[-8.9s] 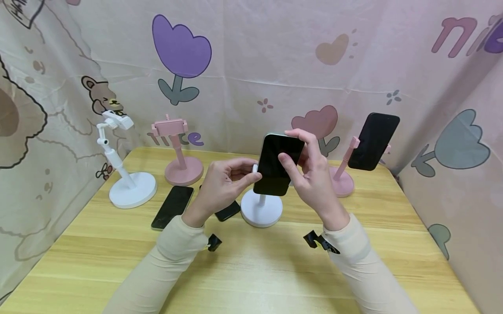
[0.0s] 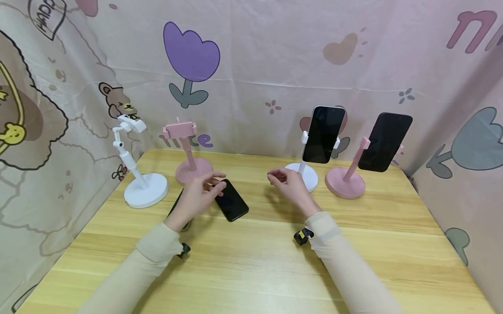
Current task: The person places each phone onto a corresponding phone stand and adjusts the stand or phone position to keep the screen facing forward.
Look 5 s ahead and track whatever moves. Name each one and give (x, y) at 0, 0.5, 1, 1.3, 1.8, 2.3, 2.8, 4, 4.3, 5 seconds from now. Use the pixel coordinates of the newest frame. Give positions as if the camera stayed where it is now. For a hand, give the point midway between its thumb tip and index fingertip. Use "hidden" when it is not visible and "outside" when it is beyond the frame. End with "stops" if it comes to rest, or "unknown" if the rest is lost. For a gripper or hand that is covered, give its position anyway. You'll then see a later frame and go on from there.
pink phone stand: (188, 152) (188, 152) (188, 152) (188, 152) (188, 152) (188, 151) (189, 152) (192, 152) (194, 153) (202, 151)
left hand: (219, 181) (203, 170) (190, 163) (181, 157) (170, 144) (170, 137) (175, 139) (181, 139) (182, 139) (191, 137)
right hand: (263, 176) (247, 177) (237, 177) (229, 179) (217, 175) (206, 172) (204, 169) (196, 165) (195, 162) (196, 155)

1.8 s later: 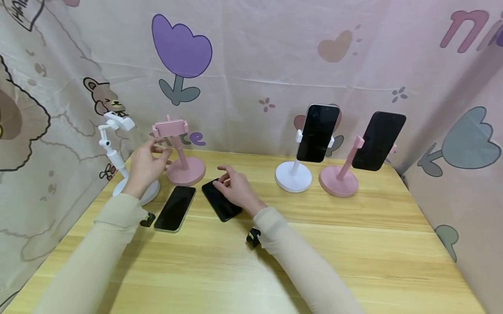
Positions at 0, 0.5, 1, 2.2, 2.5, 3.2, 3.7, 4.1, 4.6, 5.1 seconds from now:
pink phone stand: (179, 150) (179, 150) (180, 151) (184, 151) (185, 152) (193, 150) (199, 151) (204, 152) (213, 155) (222, 159)
left hand: (160, 143) (160, 135) (166, 137) (172, 138) (173, 137) (183, 135) (189, 137) (194, 139) (203, 143) (215, 146)
right hand: (209, 174) (199, 171) (196, 168) (188, 164) (187, 161) (188, 154) (192, 153) (197, 155) (205, 158) (214, 163)

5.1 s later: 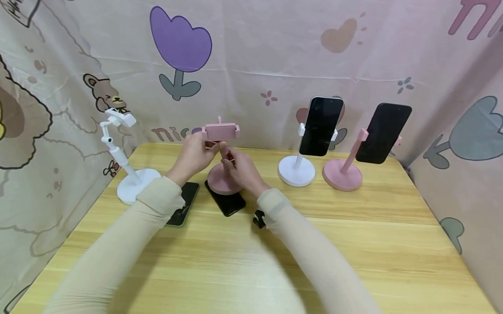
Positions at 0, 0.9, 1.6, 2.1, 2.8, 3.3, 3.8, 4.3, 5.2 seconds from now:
pink phone stand: (224, 154) (237, 162) (247, 168) (255, 174) (267, 183) (273, 189) stops
left hand: (216, 141) (231, 145) (242, 152) (250, 157) (264, 163) (270, 167) (272, 170) (271, 172) (247, 162)
right hand: (216, 158) (229, 164) (239, 171) (247, 175) (260, 182) (266, 185) (269, 185) (269, 185) (272, 200)

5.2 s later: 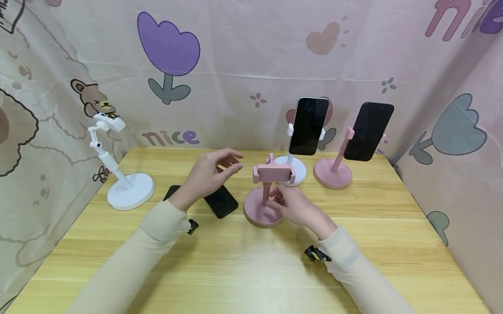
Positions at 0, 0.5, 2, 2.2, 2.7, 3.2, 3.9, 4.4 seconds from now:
black smartphone: (220, 198) (220, 198) (220, 198) (220, 198) (213, 195) (213, 198) (214, 204) (213, 209)
left hand: (237, 164) (217, 165) (194, 181) (194, 181) (196, 184) (197, 186) (197, 189) (198, 193)
right hand: (263, 200) (258, 217) (220, 198) (215, 197) (211, 199) (211, 208) (210, 212) (206, 212)

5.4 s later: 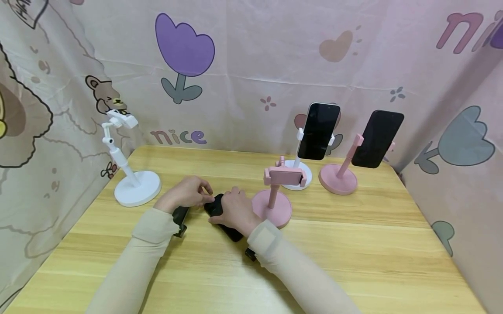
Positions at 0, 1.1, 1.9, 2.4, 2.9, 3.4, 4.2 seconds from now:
black smartphone: (225, 216) (227, 216) (231, 216) (233, 213) (235, 212) (235, 215) (247, 206)
left hand: (207, 198) (211, 194) (212, 191) (213, 187) (217, 183) (223, 183) (235, 185)
right hand: (212, 214) (217, 212) (221, 208) (223, 204) (222, 202) (222, 204) (237, 197)

